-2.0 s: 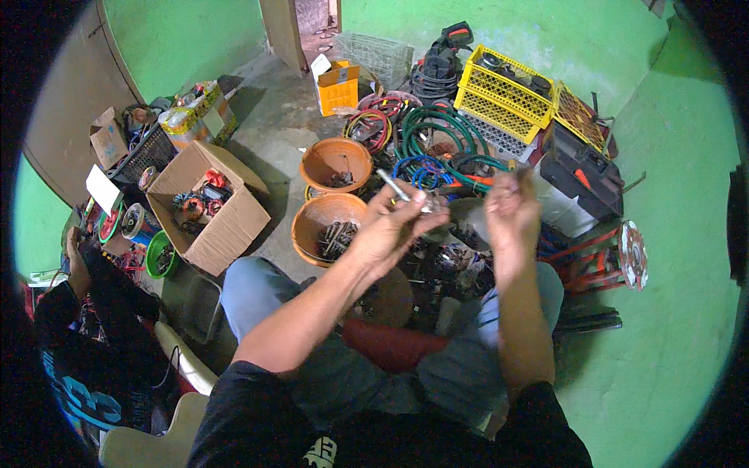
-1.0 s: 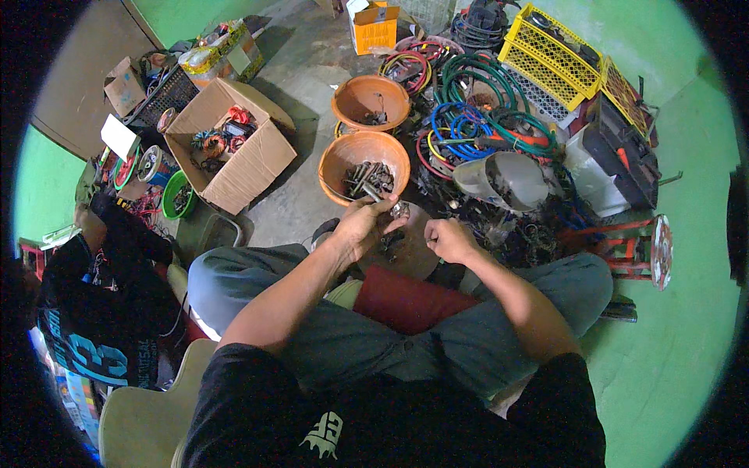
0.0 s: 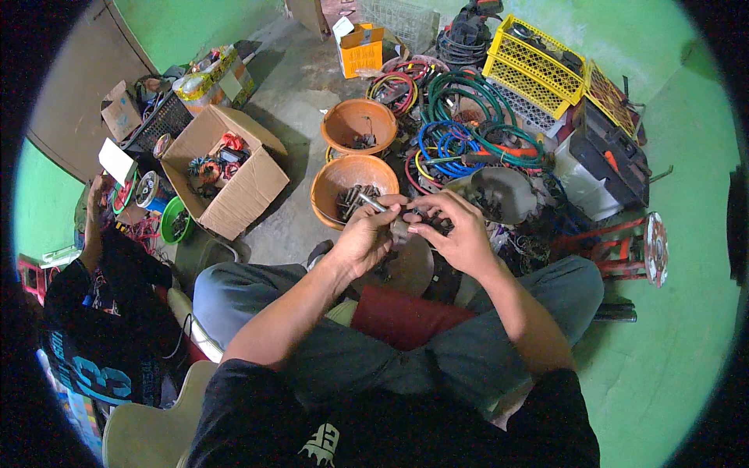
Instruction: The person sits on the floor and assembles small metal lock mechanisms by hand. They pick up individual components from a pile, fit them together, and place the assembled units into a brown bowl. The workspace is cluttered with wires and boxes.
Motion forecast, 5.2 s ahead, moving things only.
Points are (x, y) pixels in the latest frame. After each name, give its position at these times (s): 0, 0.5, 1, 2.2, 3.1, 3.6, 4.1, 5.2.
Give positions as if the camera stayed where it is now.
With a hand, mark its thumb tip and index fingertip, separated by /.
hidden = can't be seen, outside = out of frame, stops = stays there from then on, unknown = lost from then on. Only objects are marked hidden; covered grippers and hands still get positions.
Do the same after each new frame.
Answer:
long silver bolt: (374, 205) (384, 191) (400, 184) (392, 183) (333, 166) (320, 183) (325, 196) (331, 200)
shiny metal fitting: (410, 214) (413, 212) (427, 213) (418, 215) (475, 231) (448, 223) hidden (356, 196)
left hand: (395, 204)/(406, 200) (404, 186)/(415, 185) (427, 183)/(427, 200) (404, 175)/(419, 181) (346, 161)/(356, 171) (336, 180)/(351, 179) (343, 196)/(352, 191) (340, 189)/(355, 189)
right hand: (414, 231)/(417, 205) (420, 230)/(424, 206) (427, 229)/(436, 217) (417, 226)/(426, 210) (455, 225)/(468, 210) (435, 215)/(438, 202) (412, 235)/(411, 230) (362, 194)/(366, 187)

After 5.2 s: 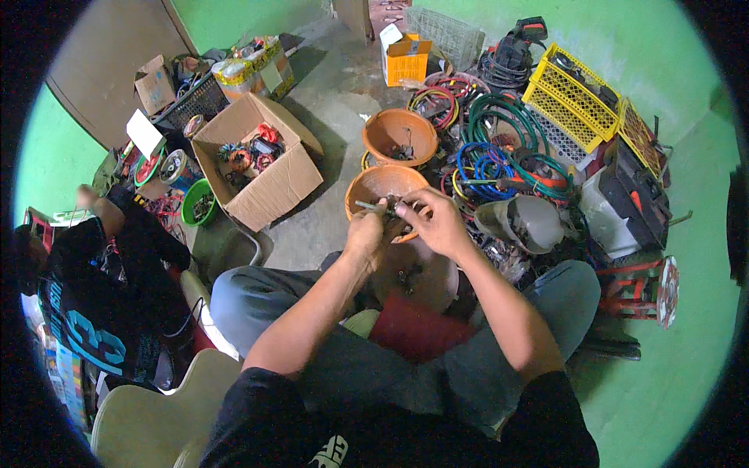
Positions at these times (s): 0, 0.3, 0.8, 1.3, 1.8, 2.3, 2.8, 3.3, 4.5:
long silver bolt: (371, 207) (396, 181) (426, 168) (442, 165) (431, 163) (418, 166) (375, 170) (394, 181) hidden
shiny metal fitting: (397, 207) (435, 184) (470, 178) (486, 166) (476, 175) (458, 178) (542, 175) (451, 187) (452, 265)
left hand: (381, 198)/(396, 200) (418, 175)/(429, 180) (450, 165)/(457, 164) (457, 166)/(464, 162) (444, 161)/(450, 164) (428, 159)/(433, 167) (376, 161)/(380, 170) (401, 174)/(397, 189) (442, 217)/(441, 221)
right hand: (405, 206)/(409, 200) (436, 193)/(439, 176) (480, 170)/(484, 158) (492, 162)/(490, 158) (481, 173)/(484, 165) (468, 185)/(471, 173) (542, 180)/(548, 171) (451, 189)/(456, 181) (446, 263)/(448, 266)

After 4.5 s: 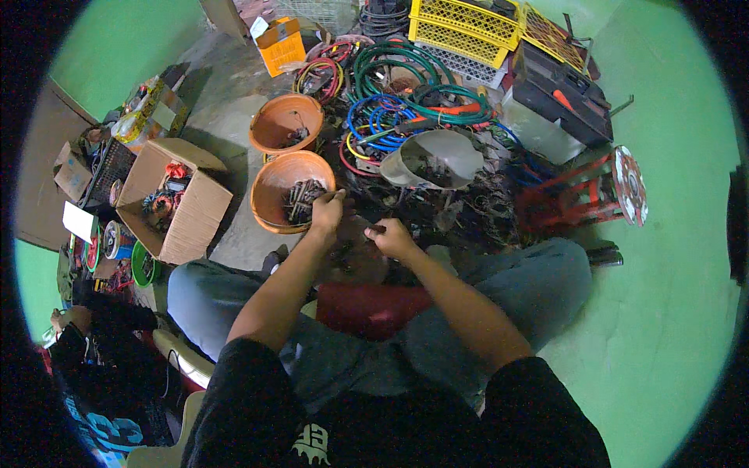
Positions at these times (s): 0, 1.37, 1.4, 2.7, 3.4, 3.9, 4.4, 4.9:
left hand: (343, 188)/(347, 192) (393, 251)/(390, 262) (393, 252)/(391, 263) (401, 235)/(385, 224) (400, 238)/(393, 240) (414, 259)/(402, 239) (412, 282)/(406, 255) (410, 271)/(397, 260)
right hand: (369, 230)/(373, 232) (426, 230)/(431, 228) (424, 230)/(429, 229) (411, 222)/(422, 199) (411, 231)/(422, 209) (412, 230)/(414, 210) (437, 243)/(434, 231) (444, 248)/(448, 236)

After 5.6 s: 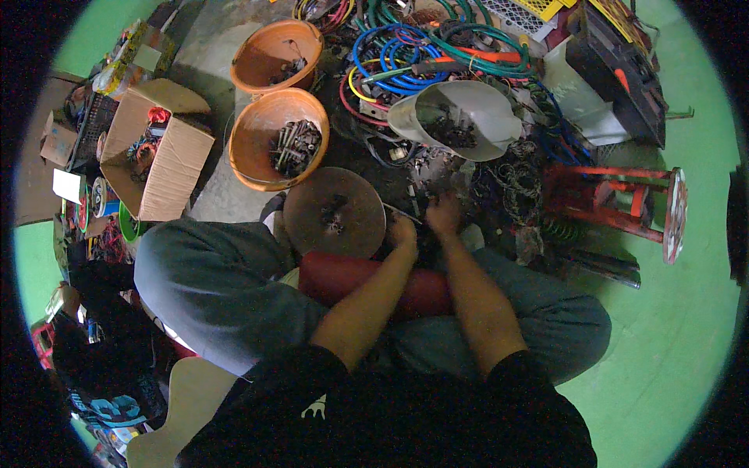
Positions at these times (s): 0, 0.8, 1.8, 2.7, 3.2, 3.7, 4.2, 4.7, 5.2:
handful of scrap metal parts: hidden (420, 225) (434, 211) (448, 228) (397, 201) (292, 157) (225, 179) (198, 195) (208, 188)
short metal cylinder: hidden hidden hidden (466, 184) (455, 146) (410, 46) outside (276, 48) (287, 112)
left hand: (398, 214)/(400, 224) (396, 195)/(423, 201) (420, 192)/(443, 192) (424, 163)/(479, 197) (338, 87)/(450, 156) (238, 89)/(310, 119) (152, 116)/(236, 118) (143, 168)/(193, 148) (162, 178)/(202, 156)
right hand: (434, 198)/(441, 188) (431, 198)/(431, 198) (448, 200)/(441, 196) (570, 201)/(561, 162) (484, 149)/(484, 155) (399, 81)/(442, 47) (295, 0)/outside (269, 51)/(284, 34) (283, 126)/(290, 110)

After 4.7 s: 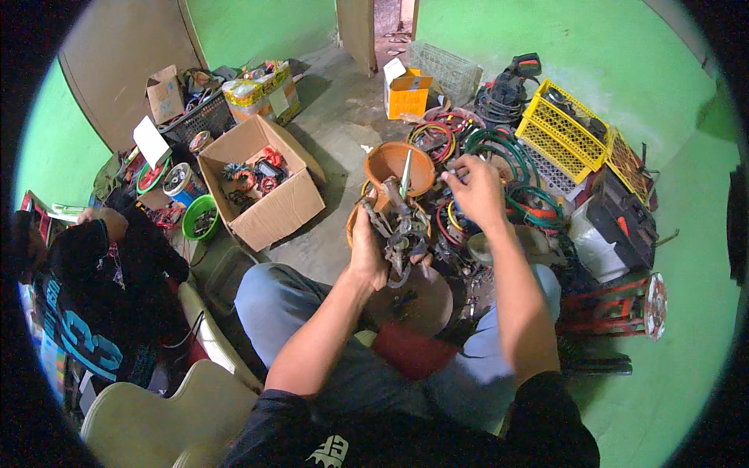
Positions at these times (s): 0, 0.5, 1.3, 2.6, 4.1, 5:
handful of scrap metal parts: (403, 230) (383, 233) (383, 222) (386, 215) (371, 211) (380, 210)
short metal cylinder: (453, 174) (416, 214) hidden hidden hidden hidden
left hand: (366, 192)/(414, 204) (345, 207)/(388, 212) (346, 204)/(384, 198) (342, 196)/(389, 191) (326, 191)/(372, 181) (334, 182)/(385, 178)
right hand: (450, 174)/(459, 169) (413, 222)/(417, 213) (391, 235)/(409, 224) (441, 202)/(430, 207) (411, 222)/(422, 217) (420, 222)/(420, 220)

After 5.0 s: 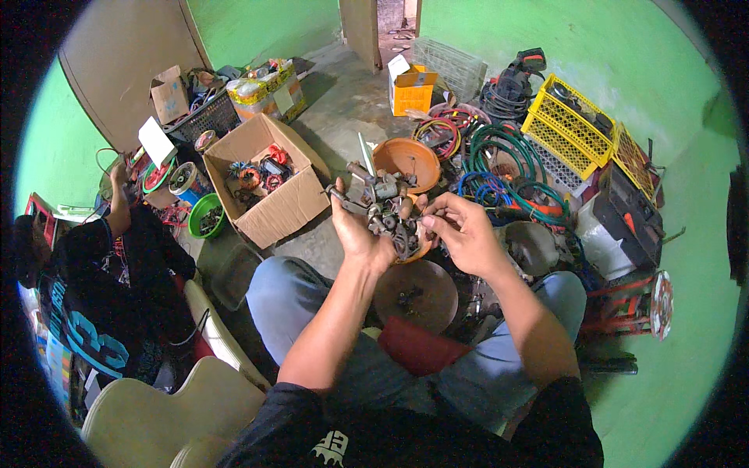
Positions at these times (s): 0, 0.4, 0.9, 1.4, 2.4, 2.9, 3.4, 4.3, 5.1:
handful of scrap metal parts: (384, 207) (377, 207) (398, 204) (457, 216) (522, 242) (510, 238) (508, 246) (500, 236) (497, 236)
small dark bolt: (424, 218) (435, 210) (469, 226) (540, 236) hidden hidden hidden hidden hidden
left hand: (337, 180)/(388, 175) (336, 181)/(381, 177) (362, 173)/(398, 178) (438, 185)/(468, 190) (513, 234)/(527, 215) (502, 238)/(515, 212) (501, 238)/(515, 219) (496, 199)/(508, 213) (489, 198)/(509, 214)
right hand: (424, 220)/(424, 217) (441, 196)/(432, 218) (481, 210)/(471, 212) (535, 233)/(540, 229) (557, 241)/(558, 232) (523, 243)/(524, 225) (524, 218)/(521, 210) (530, 222)/(531, 215) (528, 225)/(532, 214)

